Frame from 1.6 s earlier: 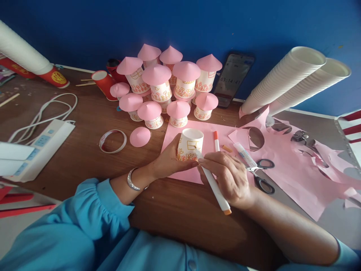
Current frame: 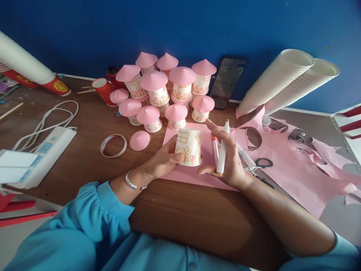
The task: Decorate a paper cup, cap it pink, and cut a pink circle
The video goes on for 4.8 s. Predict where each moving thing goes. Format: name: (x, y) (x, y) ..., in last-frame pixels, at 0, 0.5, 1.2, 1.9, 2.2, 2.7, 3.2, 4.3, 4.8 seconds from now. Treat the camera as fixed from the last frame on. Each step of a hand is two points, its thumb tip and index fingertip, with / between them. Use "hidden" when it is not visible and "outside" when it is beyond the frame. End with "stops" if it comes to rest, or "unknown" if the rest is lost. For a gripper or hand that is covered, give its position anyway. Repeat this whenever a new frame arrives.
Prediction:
white marker with ochre end: (223, 149) (215, 150) (224, 162) (216, 186) (214, 185) (211, 181) (215, 180) (214, 183) (209, 186)
left hand: (185, 157)/(193, 143) (195, 166)/(190, 135) (197, 162)/(194, 147) (203, 165)/(195, 145) (202, 166)/(194, 146) (203, 169)/(194, 146) (201, 164)/(194, 146) (199, 163)/(192, 145) (202, 171)/(191, 147)
right hand: (196, 167)/(211, 132) (199, 155)/(203, 135) (203, 173)/(210, 142) (201, 171)/(198, 168) (201, 170)/(196, 166) (202, 169)/(194, 165) (204, 167)/(198, 162) (204, 169)/(197, 167) (200, 173)/(193, 171)

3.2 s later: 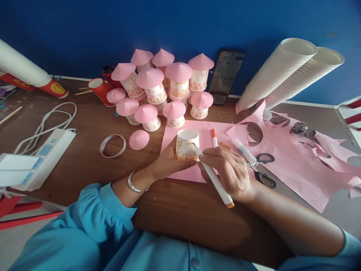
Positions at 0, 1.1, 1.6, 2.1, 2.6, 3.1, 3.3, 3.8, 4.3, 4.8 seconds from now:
white marker with ochre end: (214, 177) (214, 180) (208, 184) (206, 180) (208, 184) (206, 182) (205, 182) (204, 183) (206, 181) (210, 179)
left hand: (200, 161)/(193, 143) (199, 160)/(192, 143) (201, 169)/(191, 144) (201, 166)/(191, 146) (201, 166)/(190, 146) (201, 167)/(190, 146) (201, 167)/(189, 146) (200, 167)/(190, 144) (200, 164)/(191, 141) (199, 158)/(190, 141)
right hand: (203, 164)/(197, 159) (203, 167)/(196, 164) (199, 170)/(192, 169) (200, 168)/(192, 166) (200, 171)/(193, 168) (201, 169)/(192, 167) (200, 170)/(191, 168) (197, 171)/(188, 166) (199, 169)/(191, 166) (203, 166)/(193, 161)

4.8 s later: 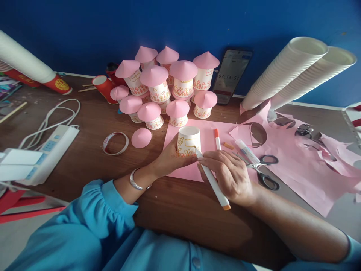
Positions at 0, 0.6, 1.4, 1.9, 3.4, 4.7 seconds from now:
white marker with ochre end: (213, 179) (214, 178) (214, 180) (213, 185) (215, 177) (223, 150)
left hand: (203, 158)/(193, 141) (201, 158)/(193, 143) (203, 162)/(195, 141) (203, 165)/(195, 140) (202, 159)/(194, 141) (182, 156)/(198, 143)
right hand: (206, 166)/(196, 161) (207, 165)/(198, 159) (204, 167)/(199, 163) (203, 169)/(197, 167) (207, 165)/(198, 157) (199, 162)/(209, 136)

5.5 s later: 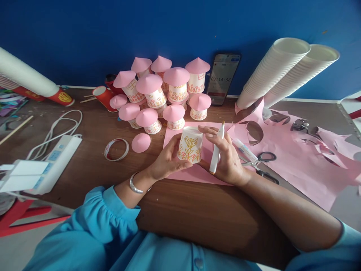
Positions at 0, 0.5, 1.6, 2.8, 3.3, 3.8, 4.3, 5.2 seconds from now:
decorated white paper cup: (190, 146) (191, 147) (190, 149) (184, 147) (181, 152) (181, 145) stops
white marker with ochre end: (217, 149) (219, 147) (214, 150) (208, 141) (206, 143) (207, 143) (204, 144) (194, 147)
left hand: (192, 165)/(190, 136) (188, 162)/(191, 138) (188, 158)/(189, 137) (188, 156)/(182, 133) (174, 154)/(183, 134) (186, 153)/(181, 131) (187, 156)/(185, 129) (185, 156)/(185, 134)
right hand: (196, 159)/(206, 136) (195, 162)/(209, 128) (195, 164)/(202, 137) (211, 145)/(196, 136) (210, 145)/(194, 138) (210, 145)/(196, 137) (207, 147)/(194, 136) (200, 148)/(194, 143)

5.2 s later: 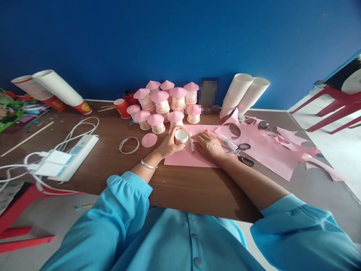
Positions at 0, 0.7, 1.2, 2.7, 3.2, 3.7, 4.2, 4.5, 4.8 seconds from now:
clear glue tube with blue label: (229, 143) hidden hidden (212, 145) (201, 156) (198, 158) (195, 157) stops
left hand: (185, 146)/(185, 130) (181, 133)/(179, 123) (166, 140)/(160, 128) (186, 155)/(182, 154) (190, 163)/(187, 152) (192, 162)/(191, 156) stops
right hand: (196, 142)/(191, 139) (211, 128)/(207, 125) (226, 133)/(224, 134) (208, 149)/(205, 149) (200, 157)/(196, 158) (200, 158)/(193, 160) (205, 153)/(196, 155) (204, 155)/(199, 151) (201, 157)/(196, 155)

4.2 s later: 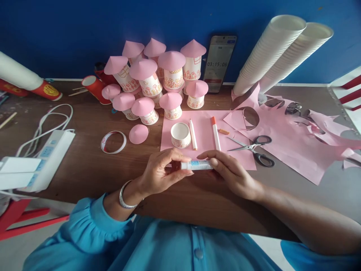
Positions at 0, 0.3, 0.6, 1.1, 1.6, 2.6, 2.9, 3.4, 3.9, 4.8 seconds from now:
decorated white paper cup: (181, 135) (181, 135) (181, 135) (181, 135) (181, 135) (189, 146) (190, 149) (189, 147) (189, 148) (190, 150)
clear glue tube with blue label: (197, 165) (199, 163) (197, 162) (194, 165) (196, 163) (211, 127) (205, 136) (206, 133) (208, 131) (210, 128)
left hand: (193, 171)/(188, 163) (193, 169)/(188, 161) (193, 168)/(189, 161) (193, 171)/(188, 163) (195, 176)/(189, 161) (195, 153)/(190, 135) (191, 155)/(190, 139) (188, 153)/(188, 139) stops
right hand: (212, 159)/(199, 158) (210, 162)/(203, 153) (207, 166)/(198, 157) (206, 161)/(202, 181) (206, 169)/(198, 160) (201, 135)/(201, 127) (194, 141)/(195, 133) (198, 140)/(197, 134) (198, 138)/(199, 133) (197, 137)/(202, 130)

